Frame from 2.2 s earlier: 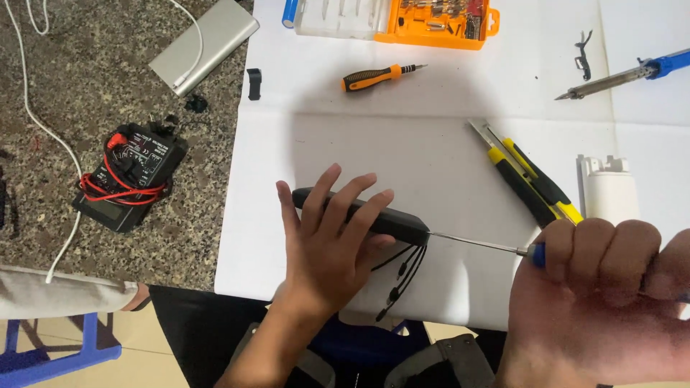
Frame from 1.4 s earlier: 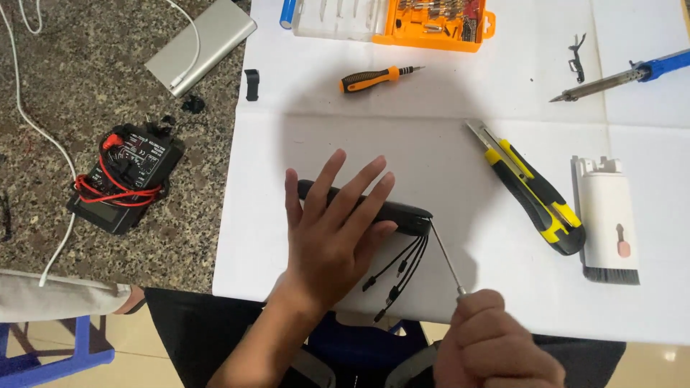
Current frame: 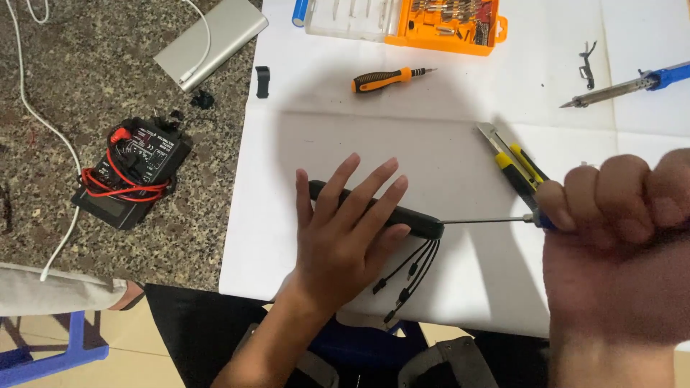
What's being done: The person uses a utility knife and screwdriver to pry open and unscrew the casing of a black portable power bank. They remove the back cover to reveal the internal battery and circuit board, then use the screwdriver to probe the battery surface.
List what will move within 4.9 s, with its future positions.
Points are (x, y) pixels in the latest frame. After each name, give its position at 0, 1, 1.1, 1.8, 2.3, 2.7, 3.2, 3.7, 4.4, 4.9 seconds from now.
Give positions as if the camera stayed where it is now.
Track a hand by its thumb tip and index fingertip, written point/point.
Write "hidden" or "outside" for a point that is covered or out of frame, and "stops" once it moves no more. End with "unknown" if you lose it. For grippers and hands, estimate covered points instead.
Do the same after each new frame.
black power bank with built-in cables: (377, 210) (378, 209) (377, 209) (376, 208) (375, 211) (376, 210) (377, 209) (379, 210) (392, 206) (394, 233)
blue-handled screwdriver: (536, 219) (469, 273) (468, 278) (463, 273) (490, 197) (463, 239) (439, 271) (497, 250) (513, 279) (508, 282)
left hand: (406, 225)/(405, 183) (407, 221)/(403, 180) (407, 222)/(404, 181) (405, 219)/(403, 182) (404, 222)/(401, 183) (404, 221)/(401, 182) (404, 219)/(402, 184) (399, 216)/(385, 170) (409, 250)/(397, 171) (435, 280)/(389, 189)
right hand: (666, 198)/(660, 222) (568, 371)/outside outside (506, 323)/(525, 343) (656, 64)/(606, 174) (610, 238)/(578, 289) (414, 335)/(475, 378) (470, 339)/(524, 383) (437, 269)/(468, 203) (437, 267)/(456, 190)

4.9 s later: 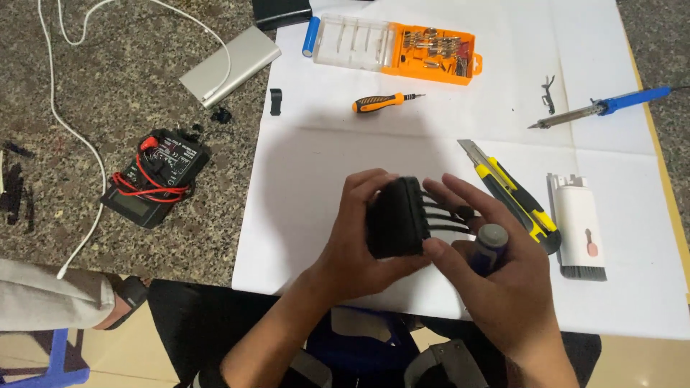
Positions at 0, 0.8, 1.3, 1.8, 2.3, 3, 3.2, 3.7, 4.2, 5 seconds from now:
black power bank with built-in cables: (396, 218) (391, 216) (393, 213) (395, 210) (395, 215) (400, 214) (397, 214) (389, 218) (394, 212) (410, 191)
black power bank back cover: hidden hidden hidden hidden hidden hidden hidden (377, 228) (377, 227) (407, 225)
blue-handled screwdriver: (486, 252) (565, 282) (530, 268) (509, 232) (510, 211) (505, 279) (477, 278) (443, 267) (470, 260) (431, 240)
left hand: (429, 256)/(392, 181) (430, 243)/(394, 185) (430, 238)/(399, 181) (428, 236)/(399, 177) (402, 201)/(407, 181) (403, 199)/(407, 179) (401, 200)/(404, 178) (374, 203)/(380, 179) (370, 197)/(381, 171) (441, 262)/(419, 190)
right hand: (431, 244)/(444, 183) outside/(677, 345) (647, 318)/(635, 342) (648, 243)/(630, 276) (657, 107)/(612, 190) (640, 313)/(600, 333) (593, 308)/(548, 328) (534, 280)/(503, 302) (570, 245)/(537, 282) (405, 257)/(409, 256)

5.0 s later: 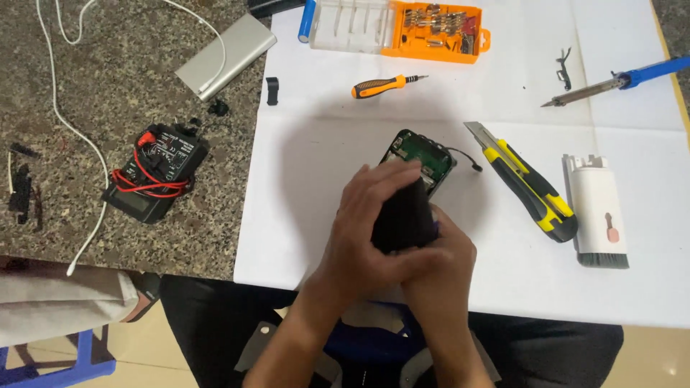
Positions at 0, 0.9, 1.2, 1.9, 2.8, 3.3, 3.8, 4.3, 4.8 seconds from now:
black power bank with built-in cables: (410, 178) (401, 200) (411, 199) (421, 221) (410, 228) stops
black power bank back cover: (401, 213) (316, 143) (306, 177) stops
blue-handled screwdriver: (433, 228) (435, 231) (447, 227) (462, 241) (456, 239) (472, 240) (562, 246) (470, 235) (466, 230)
left hand: (441, 252)/(415, 176) (325, 152)/(344, 135) (387, 182)/(372, 147) (433, 198)/(422, 222) (410, 141)/(411, 128) (429, 248)/(414, 192) (416, 252)/(407, 189) (411, 256)/(404, 189) (411, 256)/(412, 211)
right hand: (406, 246)/(410, 246) (400, 204)/(408, 204) (417, 204)/(423, 226) (432, 229)/(423, 234) (423, 227)/(421, 221) (432, 220)/(443, 220) (596, 219)/(547, 233) (472, 250)/(464, 227) (473, 241)/(461, 225)

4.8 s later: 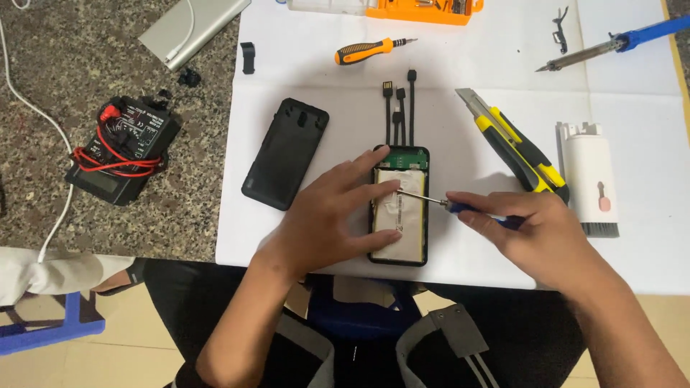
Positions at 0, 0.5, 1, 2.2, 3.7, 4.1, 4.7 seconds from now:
blue-handled screwdriver: (455, 206) (455, 226) (453, 215) (437, 235) (441, 257) (449, 259) (452, 264)
left hand: (398, 234)/(398, 187) (396, 234)/(394, 223) (397, 235)/(401, 206) (403, 235)/(392, 161) stops
right hand: (462, 217)/(450, 201) (467, 235)/(450, 218) (467, 222)/(451, 210) (445, 251)/(441, 225) (434, 262)/(439, 295) (440, 268)/(452, 304) (446, 273)/(460, 304)

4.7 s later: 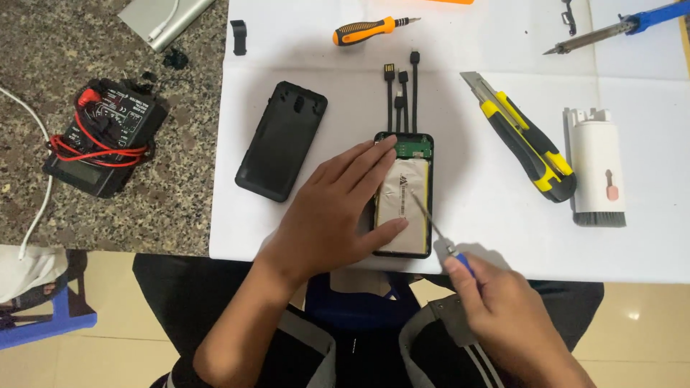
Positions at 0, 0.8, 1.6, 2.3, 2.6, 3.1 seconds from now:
blue-handled screwdriver: (456, 255) (451, 259) (450, 252) (446, 254) (449, 249) (456, 236)
right hand: (449, 265)/(464, 297) (444, 267)/(462, 297) (443, 261)/(444, 279) (438, 263)/(453, 290) (438, 260)/(460, 283) (447, 244)/(454, 274)

